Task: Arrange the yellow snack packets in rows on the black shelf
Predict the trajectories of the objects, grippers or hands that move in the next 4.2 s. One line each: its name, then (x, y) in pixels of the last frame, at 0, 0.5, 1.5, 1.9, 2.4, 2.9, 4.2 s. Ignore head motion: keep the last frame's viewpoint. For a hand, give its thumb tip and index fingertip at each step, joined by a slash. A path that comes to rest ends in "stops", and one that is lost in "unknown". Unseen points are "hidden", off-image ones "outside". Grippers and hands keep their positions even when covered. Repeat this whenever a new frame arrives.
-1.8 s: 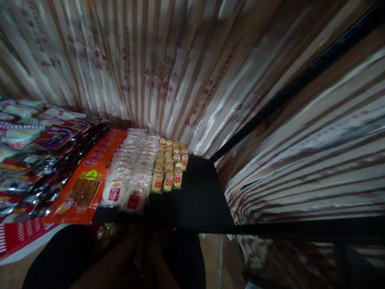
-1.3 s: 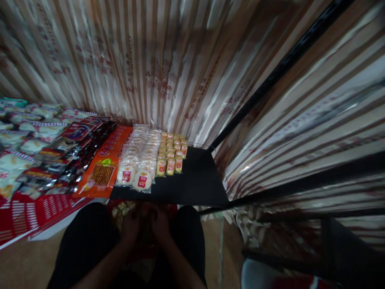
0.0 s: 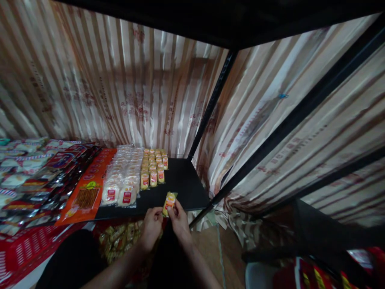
yellow snack packet: (170, 204) (175, 180) (168, 166) stops
left hand: (161, 214)/(164, 209) (175, 186)/(173, 183) (172, 173)/(169, 170) unknown
right hand: (169, 207)/(170, 198) (176, 184)/(176, 180) (169, 168)/(170, 165) (168, 170)/(169, 170) (169, 171)/(170, 170) (170, 174)/(170, 167) (147, 230)/(143, 223)

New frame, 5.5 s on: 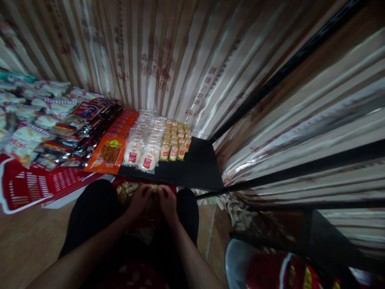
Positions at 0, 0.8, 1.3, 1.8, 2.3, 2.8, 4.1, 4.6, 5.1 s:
yellow snack packet: (154, 189) (174, 183) (180, 185) (187, 178) (195, 157) (188, 151) stops
left hand: (151, 189)/(152, 188) (172, 181)/(169, 179) (172, 187)/(175, 187) (179, 185)/(184, 184) (186, 170)/(194, 163) (183, 166)/(188, 159) (148, 203)/(151, 198) (150, 201)/(152, 196) unknown
right hand: (161, 189)/(158, 188) (178, 188)/(175, 187) (191, 184)/(187, 182) (188, 181)/(187, 177) (195, 159)/(197, 156) (190, 153)/(192, 147) (153, 200)/(153, 194) (157, 204)/(152, 195) (162, 200)/(159, 191)

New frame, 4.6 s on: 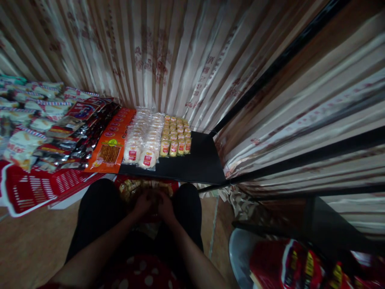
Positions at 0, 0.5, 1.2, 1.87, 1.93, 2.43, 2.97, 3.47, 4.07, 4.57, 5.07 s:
yellow snack packet: hidden (159, 191) (172, 185) (179, 168) (177, 165) (165, 154) stops
right hand: (160, 200)/(154, 192) (164, 196)/(161, 187) (177, 186)/(176, 176) (182, 170)/(182, 162) (179, 168)/(180, 159) (167, 156)/(168, 147) (167, 158)/(167, 156) (166, 184)/(164, 181) (163, 192)/(161, 188) (158, 194)/(159, 189) (159, 197)/(157, 186)

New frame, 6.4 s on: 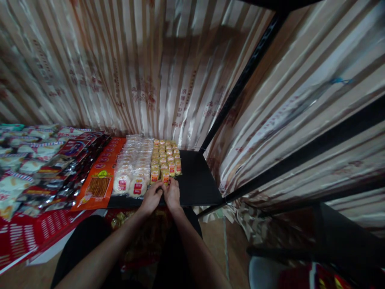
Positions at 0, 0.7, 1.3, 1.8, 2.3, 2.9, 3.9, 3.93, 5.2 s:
yellow snack packet: hidden hidden hidden hidden hidden (141, 226) (173, 190) (173, 189) (172, 174)
left hand: (160, 192)/(165, 184) (161, 192)/(166, 184) (153, 209)/(159, 208) (148, 239)/(152, 230) (148, 233)/(149, 232) (140, 235)/(146, 232) (171, 188)/(170, 184) (172, 188)/(170, 182) (174, 187)/(176, 179)
right hand: (165, 184)/(167, 179) (166, 185)/(165, 181) (164, 200)/(163, 196) (149, 235)/(148, 227) (153, 227)/(149, 222) (144, 239)/(141, 221) (172, 196)/(175, 186) (173, 194)/(176, 185) (175, 179)/(175, 172)

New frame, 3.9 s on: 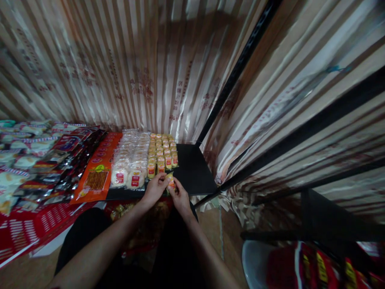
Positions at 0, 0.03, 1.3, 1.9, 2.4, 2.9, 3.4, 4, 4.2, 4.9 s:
yellow snack packet: (170, 181) (171, 181) (169, 168) stops
yellow snack packet: hidden hidden hidden hidden hidden hidden hidden (150, 212) (150, 212) (180, 181)
left hand: (168, 179)/(167, 176) (168, 178)/(167, 174) (171, 178)/(173, 171) (171, 179)/(173, 171) (143, 220)/(148, 215) (138, 231)/(141, 227) (130, 222)/(134, 221) (141, 213)/(144, 205) (143, 212)/(147, 200) (174, 188)/(177, 176)
right hand: (169, 187)/(172, 177) (170, 185)/(173, 176) (172, 171)/(172, 164) (172, 170)/(172, 164) (154, 205)/(150, 205) (143, 236)/(142, 235) (145, 233)/(143, 232) (156, 218)/(154, 215) (155, 218)/(155, 216) (180, 186)/(181, 179)

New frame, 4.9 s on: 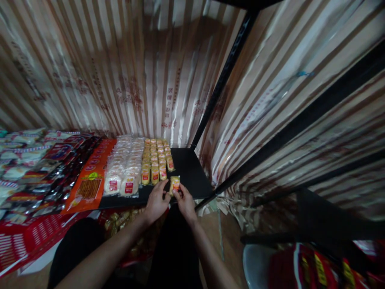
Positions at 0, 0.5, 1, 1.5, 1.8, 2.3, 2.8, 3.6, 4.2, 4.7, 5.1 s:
yellow snack packet: (174, 185) (174, 167) (170, 168) stops
red basket of yellow snacks: (129, 233) (129, 233) (129, 233) (129, 233) (129, 233) (129, 233) (134, 229) (135, 230) (142, 231) (151, 233) (156, 230)
left hand: (167, 193)/(170, 181) (166, 189)/(171, 180) (165, 187)/(169, 174) (166, 185)/(168, 173) (165, 184)/(165, 172) (159, 213)/(165, 203) (129, 249)/(128, 245) unknown
right hand: (174, 191)/(175, 183) (175, 171)/(176, 165) (170, 170)/(172, 165) (171, 168)/(175, 163) (170, 165)/(173, 162) (176, 191)/(176, 185) (135, 255)/(133, 253) (143, 267)/(138, 255) (149, 273)/(144, 262) (164, 267)/(158, 258) (166, 267)/(161, 256)

